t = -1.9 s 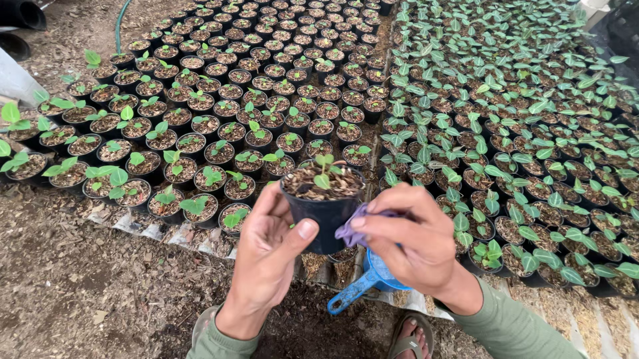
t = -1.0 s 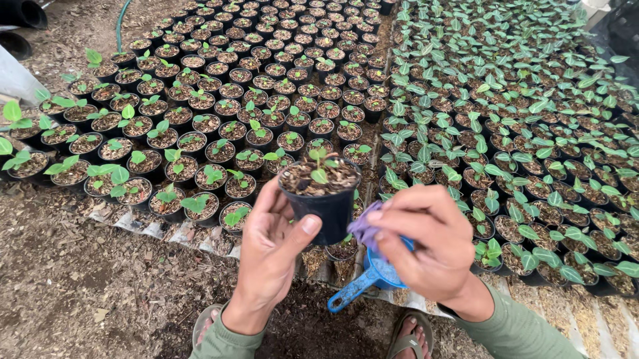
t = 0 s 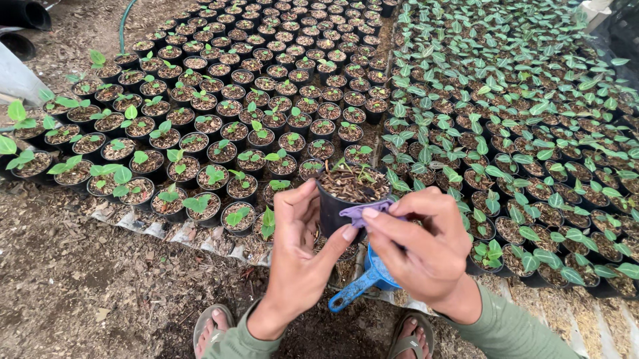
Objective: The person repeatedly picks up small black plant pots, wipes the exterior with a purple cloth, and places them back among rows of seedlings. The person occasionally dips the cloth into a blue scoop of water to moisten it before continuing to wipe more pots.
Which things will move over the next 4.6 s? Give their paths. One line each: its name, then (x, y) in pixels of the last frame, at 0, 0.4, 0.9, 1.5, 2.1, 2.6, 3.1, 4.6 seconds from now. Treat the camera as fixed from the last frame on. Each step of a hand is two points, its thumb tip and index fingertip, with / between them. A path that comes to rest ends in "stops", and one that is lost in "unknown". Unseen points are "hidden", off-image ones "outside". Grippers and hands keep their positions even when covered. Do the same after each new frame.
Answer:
small black pot with seedling: (351, 202) (340, 197) (345, 200) (333, 198) (327, 195) (332, 204) (338, 202) (325, 196)
purple cloth: (365, 212) (376, 204) (356, 210) (376, 205) (349, 226) (364, 222) (373, 213) (344, 243)
left hand: (352, 230)/(317, 186) (343, 225)/(306, 186) (345, 227)/(310, 187) (332, 224)/(297, 179) (323, 220)/(290, 178) (323, 229)/(297, 180) (340, 234)/(320, 181) (316, 219)/(293, 171)
right hand: (369, 222)/(373, 210) (379, 208)/(381, 198) (366, 217)/(363, 207) (377, 199)/(381, 188) (357, 230)/(354, 219) (372, 217)/(369, 210) (383, 208)/(383, 201) (349, 255)/(340, 245)

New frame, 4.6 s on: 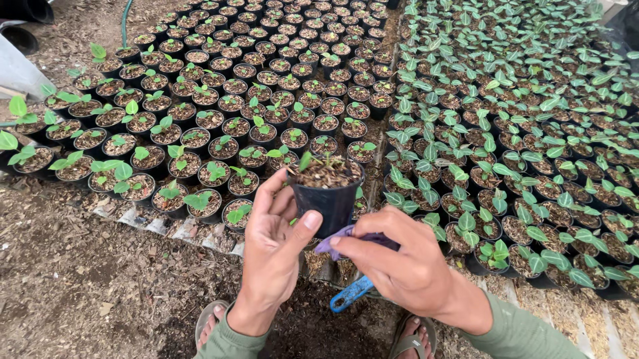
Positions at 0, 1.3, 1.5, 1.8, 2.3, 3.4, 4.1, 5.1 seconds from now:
small black pot with seedling: (326, 193) (351, 197) (342, 197) (337, 196) (339, 203) (336, 203) (341, 199) (334, 200)
purple cloth: (344, 241) (358, 212) (379, 207) (351, 220) (368, 221) (377, 203) (354, 218) (361, 212)
left hand: (316, 216)/(293, 168) (351, 230)/(313, 183) (338, 230)/(303, 183) (331, 227)/(301, 179) (323, 230)/(300, 178) (329, 233)/(295, 180) (344, 235)/(309, 200) (341, 234)/(297, 197)
right hand: (349, 253)/(340, 243) (370, 221)/(370, 213) (385, 201)/(388, 194) (363, 224)/(358, 213) (377, 218)/(375, 208) (382, 204)/(388, 196) (362, 228)/(363, 215) (366, 217)/(368, 208)

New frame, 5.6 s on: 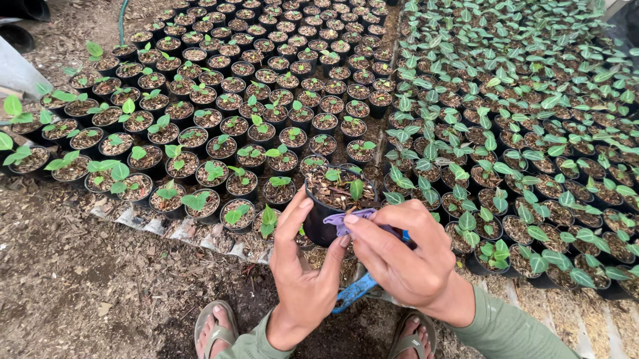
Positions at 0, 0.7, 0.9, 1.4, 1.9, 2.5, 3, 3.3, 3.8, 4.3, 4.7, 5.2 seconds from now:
small black pot with seedling: (336, 203) (330, 207) (305, 200) (315, 208) (331, 211) (350, 208) (327, 195) (336, 196) (346, 202) (330, 196) (335, 199) (342, 204)
purple cloth: (346, 219) (383, 204) (393, 209) (386, 218) (371, 216) (398, 216) (381, 231) (362, 220) (378, 211) (346, 244) (362, 217) (375, 209)
left hand: (341, 238)/(307, 203) (325, 244)/(282, 192) (301, 233)/(257, 181) (303, 240)/(278, 181) (325, 242)/(292, 184) (337, 238)/(309, 174) (323, 221)/(300, 167) (333, 223)/(320, 180) (343, 232)/(324, 174) (326, 217)/(299, 167) (335, 225)/(309, 169) (344, 231)/(324, 177)
right hand: (354, 229)/(354, 215) (383, 194)/(385, 185) (401, 193)/(402, 182) (395, 211)/(400, 203) (378, 213)/(382, 205) (400, 200)/(406, 195) (392, 231)/(388, 222) (374, 225)/(369, 216) (388, 211)/(388, 202) (362, 260)/(351, 245) (376, 223)/(366, 214) (387, 208)/(384, 198)

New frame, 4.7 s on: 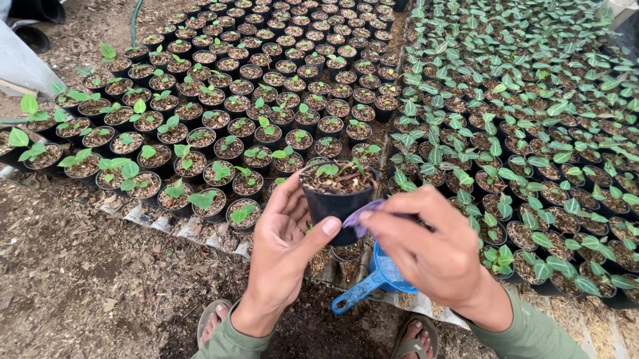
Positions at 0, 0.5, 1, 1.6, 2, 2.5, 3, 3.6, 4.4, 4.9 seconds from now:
small black pot with seedling: (337, 199) (343, 205) (336, 196) (336, 201) (321, 200) (330, 205) (323, 202) (309, 139) (326, 72) (322, 70)
purple cloth: (363, 217) (376, 209) (355, 221) (385, 223) (358, 249) (410, 216) (403, 208) (399, 160) (388, 120) (392, 122)
left hand: (336, 225)/(312, 170) (345, 231)/(327, 178) (330, 219)/(306, 168) (339, 234)/(311, 164) (332, 227)/(304, 162) (339, 236)/(306, 153) (339, 237)/(320, 168) (319, 156)/(302, 106) (330, 85)/(319, 52) (326, 82)/(315, 54)
right hand: (377, 224)/(367, 214) (388, 209)/(385, 199) (367, 232)/(355, 223) (386, 218)/(378, 208) (372, 254)/(361, 245) (416, 215)/(406, 204) (404, 207)/(392, 197) (394, 154)/(389, 146) (384, 112)/(382, 109) (390, 119)/(388, 114)

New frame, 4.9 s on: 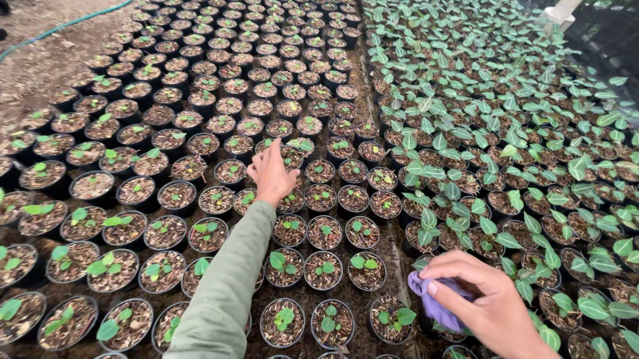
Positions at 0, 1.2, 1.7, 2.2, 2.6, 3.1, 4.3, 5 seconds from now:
purple cloth: (437, 299) (430, 310) (429, 311) (430, 311) (434, 314) (438, 318) stops
left hand: (298, 174)/(276, 139) (300, 177)/(289, 148) (300, 179)/(288, 156) (303, 180)/(287, 160) (331, 180)/(312, 140) (330, 180)/(309, 147) (281, 174)/(261, 139) (303, 178)/(290, 140)
right hand: (433, 291)/(426, 280) (426, 302)/(421, 293) (424, 305)/(420, 295) (425, 304)/(421, 294) (429, 307)/(425, 297) (433, 312)/(429, 302) (431, 313)/(427, 306) (430, 314)/(425, 305)

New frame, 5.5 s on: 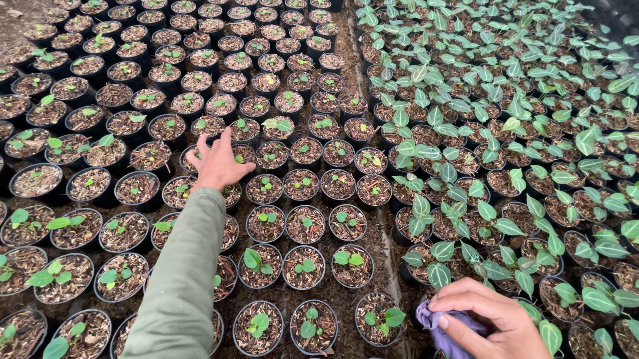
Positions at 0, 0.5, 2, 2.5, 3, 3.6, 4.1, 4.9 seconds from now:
purple cloth: (445, 329) (449, 334) outside outside outside outside outside outside
small black pot with one-leaf seedling: (239, 158) (235, 154) outside outside outside outside outside outside
left hand: (253, 168)/(226, 130) (249, 168)/(218, 124) outside unknown
right hand: (442, 320)/(435, 310) (443, 325)/(438, 314) outside outside outside outside outside outside

